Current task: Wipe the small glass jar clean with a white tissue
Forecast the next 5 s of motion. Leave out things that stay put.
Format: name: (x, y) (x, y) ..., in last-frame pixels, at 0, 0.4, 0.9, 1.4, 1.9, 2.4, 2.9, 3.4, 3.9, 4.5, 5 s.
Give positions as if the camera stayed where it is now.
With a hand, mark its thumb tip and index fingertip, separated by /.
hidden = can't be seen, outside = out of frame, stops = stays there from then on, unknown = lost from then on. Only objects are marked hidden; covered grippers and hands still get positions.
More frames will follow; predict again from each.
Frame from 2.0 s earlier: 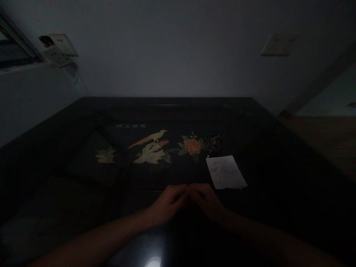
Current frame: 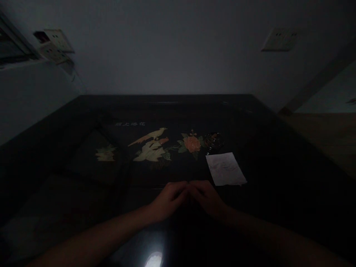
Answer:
small glass jar: (212, 142) (212, 142) (212, 142) (212, 142) (212, 142) (220, 140) (207, 139) (144, 142) (146, 141) (148, 142) (150, 143)
white tissue: (225, 169) (225, 169) (225, 169) (225, 169) (225, 169) (225, 169) (226, 170) (211, 171) (155, 181) (140, 179) (139, 176)
left hand: (192, 190)/(189, 201) (192, 190)/(189, 201) (192, 190)/(189, 201) (190, 193)/(190, 203) (198, 168)/(202, 168) (225, 152)/(218, 129) (214, 149)/(205, 128) (152, 146)/(142, 131) (153, 148)/(144, 132) (152, 149)/(145, 132) (152, 152)/(147, 130)
right hand: (187, 185)/(189, 201) (188, 186)/(189, 202) (187, 185)/(189, 202) (187, 187)/(190, 203) (217, 153)/(215, 160) (229, 160)/(228, 151) (227, 161)/(228, 159) (214, 160)/(211, 155) (165, 173)/(157, 164) (146, 187)/(142, 171) (145, 186)/(140, 169)

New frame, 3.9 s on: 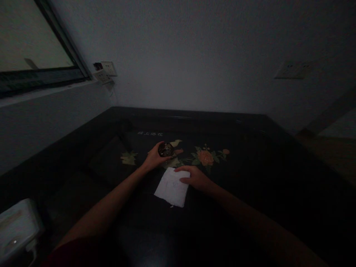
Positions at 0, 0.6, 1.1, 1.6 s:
white tissue: (173, 187) (160, 184) (159, 181) (160, 180)
right hand: (182, 181)/(175, 172) (164, 192)/(161, 176) (163, 191)/(160, 175) (164, 196)/(159, 179)

